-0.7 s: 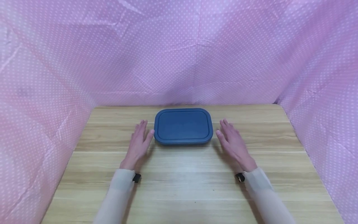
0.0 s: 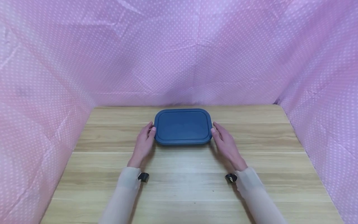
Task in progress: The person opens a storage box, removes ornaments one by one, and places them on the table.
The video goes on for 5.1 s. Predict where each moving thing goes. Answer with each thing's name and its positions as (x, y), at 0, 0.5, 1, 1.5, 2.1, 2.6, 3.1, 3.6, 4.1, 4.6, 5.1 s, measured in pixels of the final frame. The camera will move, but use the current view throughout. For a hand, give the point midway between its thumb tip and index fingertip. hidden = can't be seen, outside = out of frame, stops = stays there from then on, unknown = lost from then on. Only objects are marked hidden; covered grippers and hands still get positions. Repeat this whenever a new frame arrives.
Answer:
dark blue plastic box lid: (183, 126) (183, 126) (183, 126) (183, 126) (183, 124) (183, 124) (185, 124) (185, 123) (178, 123) (167, 126) (151, 129)
left hand: (151, 125) (153, 127) (152, 128) (153, 128) (152, 127) (152, 126) (152, 126) (153, 126) (144, 126) (131, 129) (114, 132)
right hand: (213, 126) (211, 126) (210, 127) (211, 126) (212, 126) (212, 126) (213, 125) (215, 125) (210, 125) (198, 128) (182, 132)

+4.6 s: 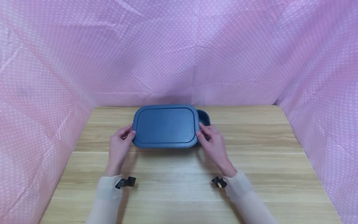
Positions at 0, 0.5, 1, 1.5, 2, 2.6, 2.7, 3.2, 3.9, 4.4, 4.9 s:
dark blue plastic box lid: (166, 126) (151, 129) (135, 133) (124, 136) (118, 140) (116, 145) (116, 145) (119, 147) stops
left hand: (131, 128) (114, 131) (99, 136) (89, 139) (84, 143) (83, 148) (84, 148) (86, 150) (86, 149) (117, 138) (154, 127)
right hand: (197, 128) (181, 132) (166, 136) (152, 139) (143, 143) (140, 147) (140, 148) (143, 150) (145, 153) (164, 152) (195, 132)

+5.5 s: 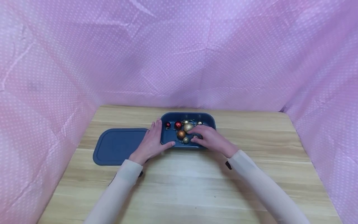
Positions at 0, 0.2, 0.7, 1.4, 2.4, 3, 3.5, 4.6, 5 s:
small gold glitter ball ornament: (186, 140) (186, 140) (185, 141) (187, 140) (198, 138) (212, 142) (225, 144) (227, 148) (227, 150)
right hand: (188, 137) (185, 139) (183, 142) (185, 140) (197, 139) (211, 143) (225, 146) (228, 149) (226, 151)

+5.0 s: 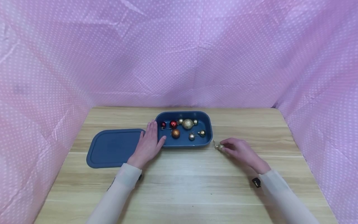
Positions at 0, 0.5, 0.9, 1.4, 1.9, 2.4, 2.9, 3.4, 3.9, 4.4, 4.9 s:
right hand: (221, 148) (222, 149) (224, 145) (221, 137) (211, 135) (201, 135) (194, 136) (191, 135) (189, 135) stops

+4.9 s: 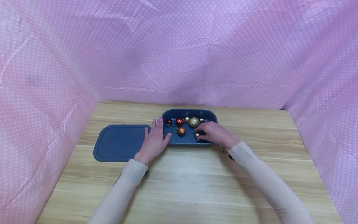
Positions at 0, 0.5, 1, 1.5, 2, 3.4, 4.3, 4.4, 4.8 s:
small matte gold ball ornament: (197, 135) (198, 135) (198, 132) (203, 131) (216, 132) (236, 140) (234, 150) stops
right hand: (194, 136) (195, 136) (196, 134) (202, 133) (215, 134) (237, 142) (235, 152) stops

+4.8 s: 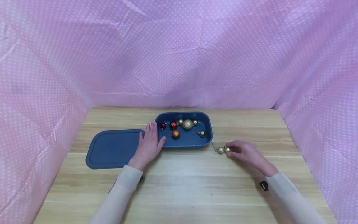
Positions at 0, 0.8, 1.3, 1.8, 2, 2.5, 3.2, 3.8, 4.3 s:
right hand: (227, 152) (226, 137) (213, 131) (198, 125) (193, 124) (186, 124) stops

